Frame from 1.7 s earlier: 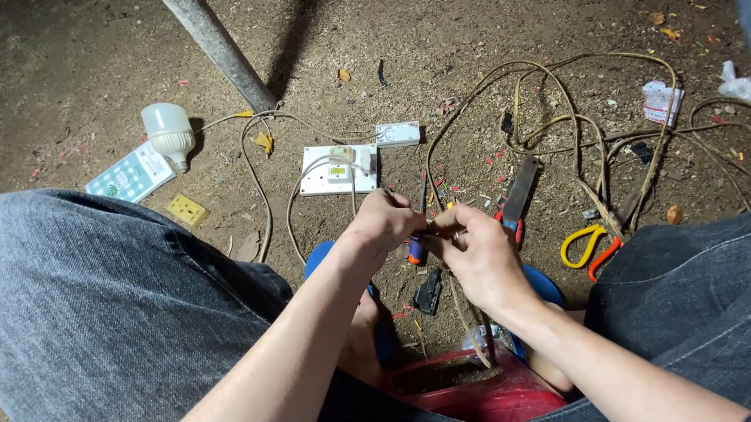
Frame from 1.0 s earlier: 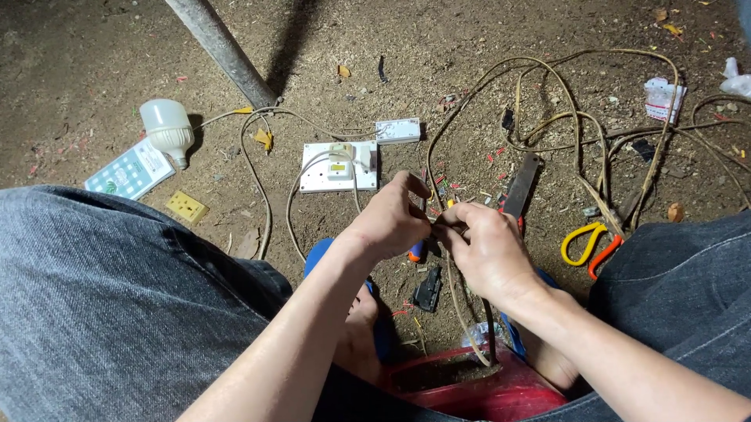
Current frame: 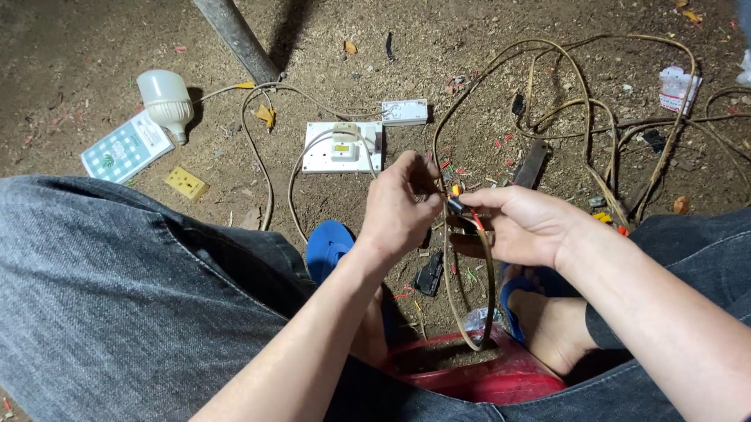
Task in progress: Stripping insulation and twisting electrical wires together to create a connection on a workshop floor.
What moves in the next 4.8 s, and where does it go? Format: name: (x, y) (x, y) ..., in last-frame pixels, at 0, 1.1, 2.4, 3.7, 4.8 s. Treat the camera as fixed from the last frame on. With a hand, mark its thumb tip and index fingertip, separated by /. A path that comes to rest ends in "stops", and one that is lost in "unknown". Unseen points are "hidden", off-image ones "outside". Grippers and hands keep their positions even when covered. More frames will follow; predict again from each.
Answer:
long tan electrical cable: (489, 275) (489, 283) (476, 292) (486, 288) (462, 316)
left hand: (440, 198)/(439, 178) (456, 221)/(431, 197) (440, 192)/(425, 168) (441, 208)/(422, 182) (434, 217)/(433, 176)
right hand: (457, 202)/(450, 203) (444, 210)/(455, 208) (438, 215)/(439, 220) (456, 209)/(464, 213) (455, 214)/(450, 207)

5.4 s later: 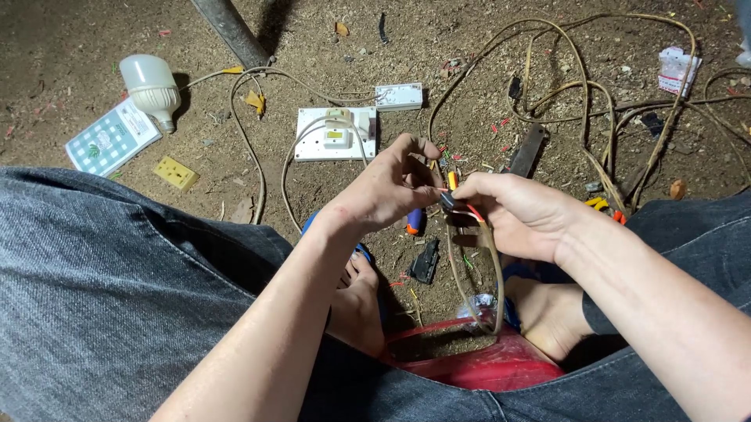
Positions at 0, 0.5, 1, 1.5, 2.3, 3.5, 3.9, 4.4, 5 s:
long tan electrical cable: (498, 272) (495, 270) (488, 266) (478, 275) (479, 276) (448, 295) (447, 294) (479, 271) (486, 264)
strip of black electrical tape: (447, 202) (453, 195) (452, 199) (445, 184) (449, 203) (439, 198) (439, 200) (432, 214) (455, 191)
left hand: (439, 199)/(439, 163) (438, 185)/(431, 157) (444, 191)/(423, 177) (455, 146)/(449, 134) (445, 192)/(431, 172) (440, 193)/(417, 168) (438, 202)/(423, 162) (435, 199)/(431, 161) (439, 193)/(438, 163)
right hand: (452, 201)/(442, 201) (458, 196)/(456, 192) (454, 204)/(444, 199) (421, 200)/(418, 213) (439, 197)/(442, 197) (448, 205)/(445, 193) (448, 201)/(444, 198) (451, 198)/(438, 203) (456, 189)/(443, 191)

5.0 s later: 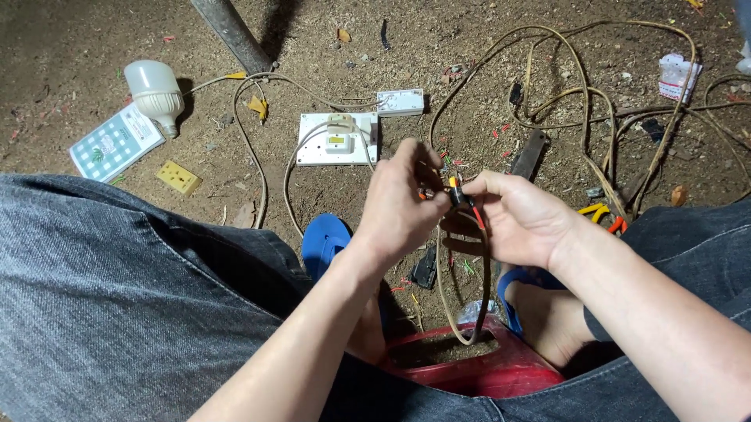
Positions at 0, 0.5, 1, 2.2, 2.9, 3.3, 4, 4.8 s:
long tan electrical cable: (487, 270) (489, 273) (488, 276) (486, 274) (479, 288) (479, 287) (483, 279) (481, 275)
strip of black electrical tape: (456, 197) (456, 204) (462, 210) (457, 213) (430, 198) (446, 197) (448, 211) (450, 211)
left hand: (441, 199)/(439, 169) (445, 206)/(442, 158) (450, 211)/(452, 170) (447, 206)/(436, 180) (446, 173)/(430, 155) (439, 187)/(421, 161) (443, 220)/(433, 173) (440, 211)/(457, 153)
right hand: (458, 195)/(444, 197) (462, 200)/(448, 203) (434, 201)/(444, 198) (449, 208)/(449, 205) (416, 216)/(415, 223) (427, 214)/(428, 211) (448, 207)/(456, 210) (451, 210)/(453, 217)

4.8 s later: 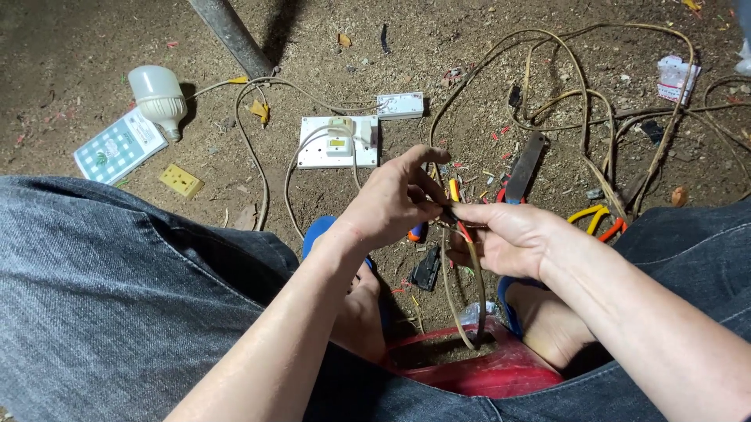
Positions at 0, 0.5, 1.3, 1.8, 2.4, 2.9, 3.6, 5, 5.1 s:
long tan electrical cable: (479, 277) (483, 272) (470, 286) (468, 310) (484, 317) (460, 326) (448, 299) (485, 281) (487, 282)
off-white socket board cord: (356, 171) (356, 171) (367, 195) (418, 175) (429, 172) (378, 210) (365, 199) stops
left hand: (437, 213)/(454, 156) (421, 186)/(399, 167) (442, 206)/(424, 207) (445, 210)/(423, 215) (436, 210)/(420, 213) (419, 217)/(406, 220) (431, 212)/(404, 214) (433, 217)/(382, 210) (430, 215)/(380, 209)
right hand: (449, 212)/(452, 219) (455, 196)/(458, 203) (441, 206)/(450, 212) (433, 212)/(435, 219) (463, 219)/(453, 221) (430, 234)/(424, 221) (439, 217)/(435, 213) (444, 215)/(439, 220) (444, 212)/(440, 218)

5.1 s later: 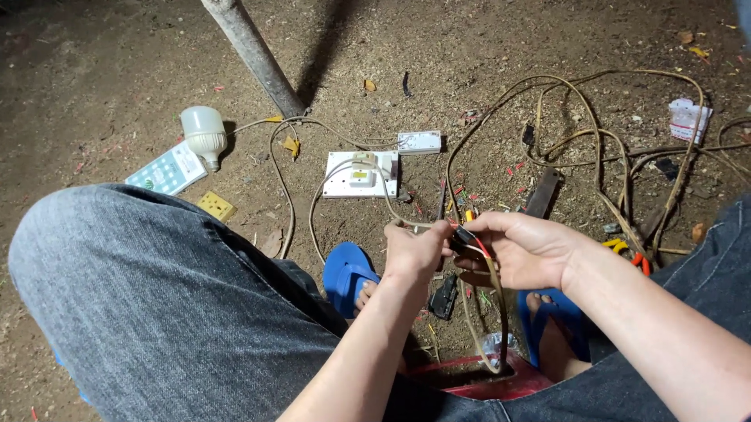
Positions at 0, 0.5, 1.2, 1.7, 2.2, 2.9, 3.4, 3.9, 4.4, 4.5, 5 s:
long tan electrical cable: (500, 295) (494, 295) (492, 286) (488, 277) (478, 280) (481, 287) (478, 291) (456, 303) (453, 308) (451, 308) (474, 290)
off-white socket board cord: (391, 209) (399, 203) (389, 198) (379, 195) (378, 194) (381, 199) (380, 204) (378, 206) (379, 201) (378, 199) (388, 195)
strip of black electrical tape: (461, 238) (471, 233) (456, 225) (454, 206) (452, 207) (454, 215) (450, 223) stops
left hand: (446, 234)/(400, 229) (456, 228)/(410, 224) (464, 215)/(445, 209) (452, 204)/(426, 204) (441, 202)/(420, 201) (445, 208)/(425, 205) (447, 220)/(426, 214) (448, 222)/(431, 222) (446, 217)/(425, 216) (447, 215)/(417, 217) (451, 211)/(412, 214)
right hand: (459, 229)/(456, 236) (461, 222)/(458, 228) (467, 209)/(459, 220) (464, 218)/(459, 213) (461, 195)/(462, 199) (463, 202)/(463, 209) (463, 208)/(458, 200) (453, 227)/(450, 219) (455, 223)/(456, 220) (455, 226)/(454, 221) (452, 224)/(450, 228)

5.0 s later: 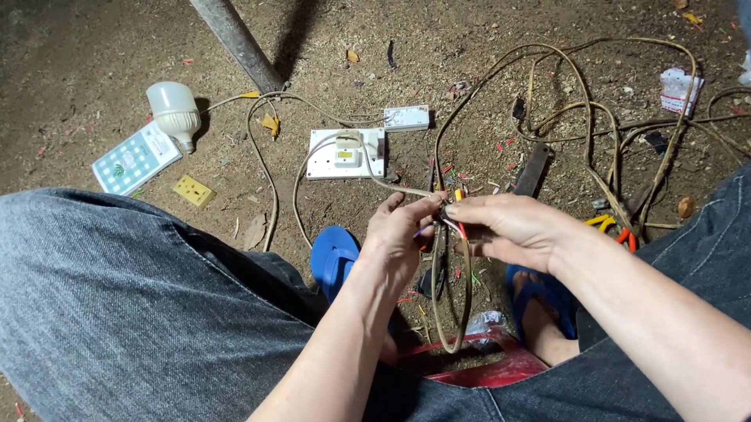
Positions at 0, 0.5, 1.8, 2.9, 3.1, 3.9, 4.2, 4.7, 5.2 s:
long tan electrical cable: (468, 279) (477, 281) (478, 278) (484, 269) (480, 265) (463, 258) stops
strip of black electrical tape: (444, 213) (452, 220) (456, 203) (467, 201) (465, 194) (448, 195) (453, 198) (451, 200) (443, 200)
left hand: (444, 196)/(402, 199) (448, 202)/(406, 202) (453, 208)/(433, 198) (462, 200)/(433, 192) (462, 196)/(432, 188) (445, 196)/(418, 190) (448, 195)/(420, 195) (445, 199)/(422, 200) (432, 199)/(422, 202)
right hand: (445, 210)/(442, 213) (453, 213)/(449, 220) (459, 208)/(450, 211) (460, 203)/(452, 211) (459, 198)/(450, 204) (446, 207)/(432, 211) (450, 211)/(438, 211) (448, 214)/(440, 219) (443, 211)/(445, 217)

